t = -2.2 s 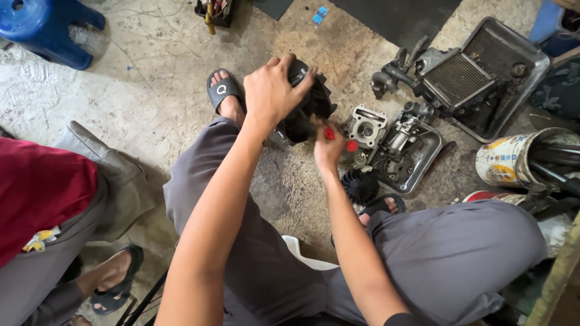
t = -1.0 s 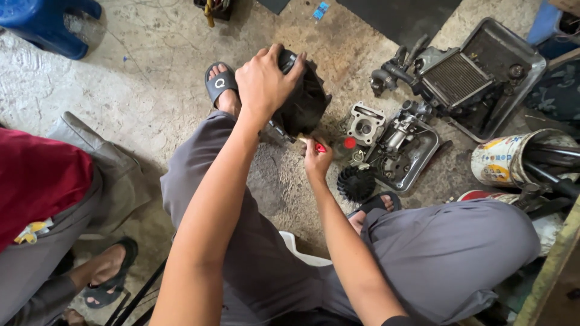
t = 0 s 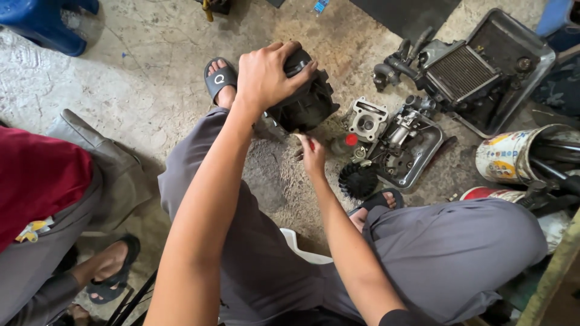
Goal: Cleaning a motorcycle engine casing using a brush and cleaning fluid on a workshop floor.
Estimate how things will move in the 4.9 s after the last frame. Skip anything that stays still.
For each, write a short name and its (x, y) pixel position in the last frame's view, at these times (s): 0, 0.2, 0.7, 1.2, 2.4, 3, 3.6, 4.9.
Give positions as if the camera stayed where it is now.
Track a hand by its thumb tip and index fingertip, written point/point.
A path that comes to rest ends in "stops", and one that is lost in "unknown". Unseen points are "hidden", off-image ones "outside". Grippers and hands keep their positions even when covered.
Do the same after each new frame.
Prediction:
black engine casing: (303, 96) (299, 95) (298, 96) (295, 91) (291, 84) (284, 90) (282, 88) (279, 89)
wooden brush with red-tipped handle: (302, 139) (313, 139) (303, 128) (328, 119) (306, 124) (363, 140) (370, 103) (348, 61)
clear plastic bottle with red cap: (344, 145) (344, 145) (344, 145) (344, 145) (344, 145) (353, 141) (354, 100) (331, 84)
left hand: (312, 63)/(292, 46) (306, 61)/(288, 44) (305, 66)/(288, 47) (285, 38)/(279, 39) (263, 41)/(264, 40) (249, 42)/(253, 48) (246, 42)/(250, 45) (254, 39)/(259, 44)
right hand: (307, 137)/(301, 141) (326, 140)/(317, 139) (312, 126)/(300, 129) (341, 112)/(329, 110) (320, 115)/(306, 114) (341, 144)/(368, 126) (336, 101)/(364, 83) (304, 91)/(324, 65)

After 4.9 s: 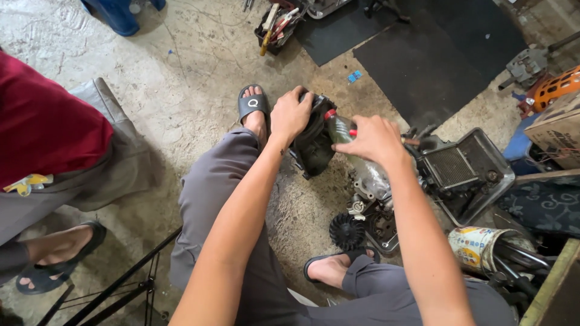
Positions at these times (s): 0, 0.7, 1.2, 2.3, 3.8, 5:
wooden brush with red-tipped handle: (376, 137) (358, 196) (363, 192) (334, 148) (338, 154) (342, 162)
clear plastic bottle with red cap: (357, 149) (351, 196) (345, 197) (350, 198) stops
left hand: (311, 93)/(309, 97) (322, 94)/(318, 97) (313, 93)/(310, 96) (311, 96)/(310, 99) (316, 96)/(312, 100) (318, 100)/(316, 101)
right hand: (333, 147)/(353, 133) (334, 196)/(357, 182) (337, 190)/(356, 184) (326, 145)/(330, 136) (338, 146)/(334, 145) (344, 156)/(338, 155)

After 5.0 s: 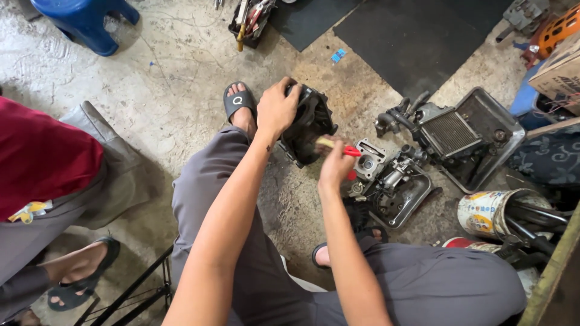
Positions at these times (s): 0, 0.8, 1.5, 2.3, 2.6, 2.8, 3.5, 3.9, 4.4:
wooden brush with red-tipped handle: (334, 146) (330, 152) (334, 153) (336, 139) (330, 146) (337, 138) (334, 130) (328, 150) (346, 149)
right hand: (335, 139)/(330, 140) (335, 143)/(332, 145) (337, 145)/(339, 148) (343, 134)/(338, 136) (327, 138)/(324, 140) (337, 134)/(333, 135) (333, 130)/(331, 125) (341, 146)/(330, 147) (352, 148)/(349, 147)

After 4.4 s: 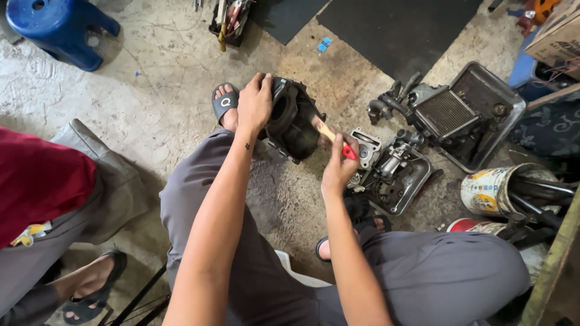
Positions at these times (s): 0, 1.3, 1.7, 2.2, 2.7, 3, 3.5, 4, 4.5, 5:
wooden brush with red-tipped handle: (332, 137) (332, 128) (286, 160) (299, 156) (316, 144) (335, 133) (324, 130) (327, 128) (324, 131) (327, 153)
left hand: (269, 76)/(272, 80) (280, 76)/(283, 77) (274, 71)/(275, 77) (274, 71)/(276, 75) (273, 71)/(275, 76) (273, 71)/(275, 76) (280, 75)/(280, 77) (279, 76)/(280, 77) (283, 78)/(284, 79) (274, 72)/(276, 75)
right hand: (337, 135)/(334, 134) (331, 124)/(332, 133) (282, 156)/(281, 152) (294, 149)/(294, 149) (313, 138)/(313, 137) (326, 126)/(330, 127) (317, 125)/(318, 124) (331, 121)/(332, 127) (330, 125)/(333, 129) (329, 146)/(330, 148)

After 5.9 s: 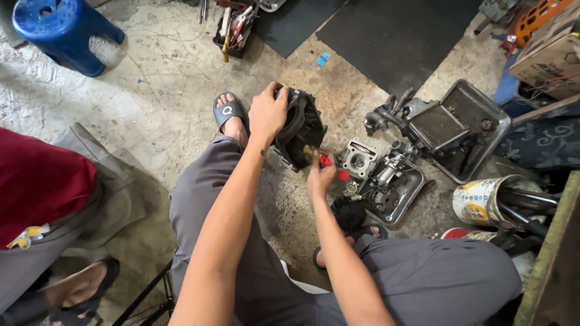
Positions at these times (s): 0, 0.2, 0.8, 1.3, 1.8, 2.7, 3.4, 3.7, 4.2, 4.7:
black engine casing: (298, 129) (299, 128) (300, 129) (300, 127) (302, 129) (301, 129) (289, 133) (284, 130) (290, 129) (296, 133)
wooden brush with red-tipped handle: (316, 156) (307, 156) (314, 160) (310, 162) (320, 161) (331, 139) (341, 138) (340, 138) (340, 135) (332, 139)
left hand: (284, 89)/(285, 91) (287, 89)/(287, 92) (287, 89)/(287, 92) (289, 88)/(288, 91) (291, 88)/(289, 92) (297, 90)/(293, 95) (288, 115)/(271, 103) (273, 108)/(256, 104) (276, 109)/(260, 107) (286, 110)/(271, 107)
right hand: (313, 150)/(313, 153) (305, 155)/(306, 155) (310, 156)/(313, 159) (307, 158)/(309, 161) (316, 158)/(316, 160) (325, 136)/(327, 136) (344, 134)/(346, 134) (348, 137)/(346, 135) (345, 135)/(346, 133) (342, 137)/(340, 140)

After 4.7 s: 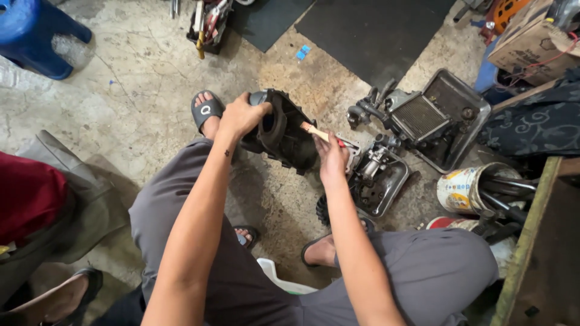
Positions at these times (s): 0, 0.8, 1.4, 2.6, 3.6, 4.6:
left hand: (273, 107)/(257, 104) (278, 89)/(261, 97) (278, 86)/(262, 92) (277, 85)/(262, 94) (260, 85)/(262, 94) (262, 86)/(263, 94)
right hand: (332, 133)/(330, 136) (328, 136)/(326, 138) (326, 137)/(327, 138) (315, 128)/(314, 124) (332, 125)/(320, 123) (332, 125)/(325, 128)

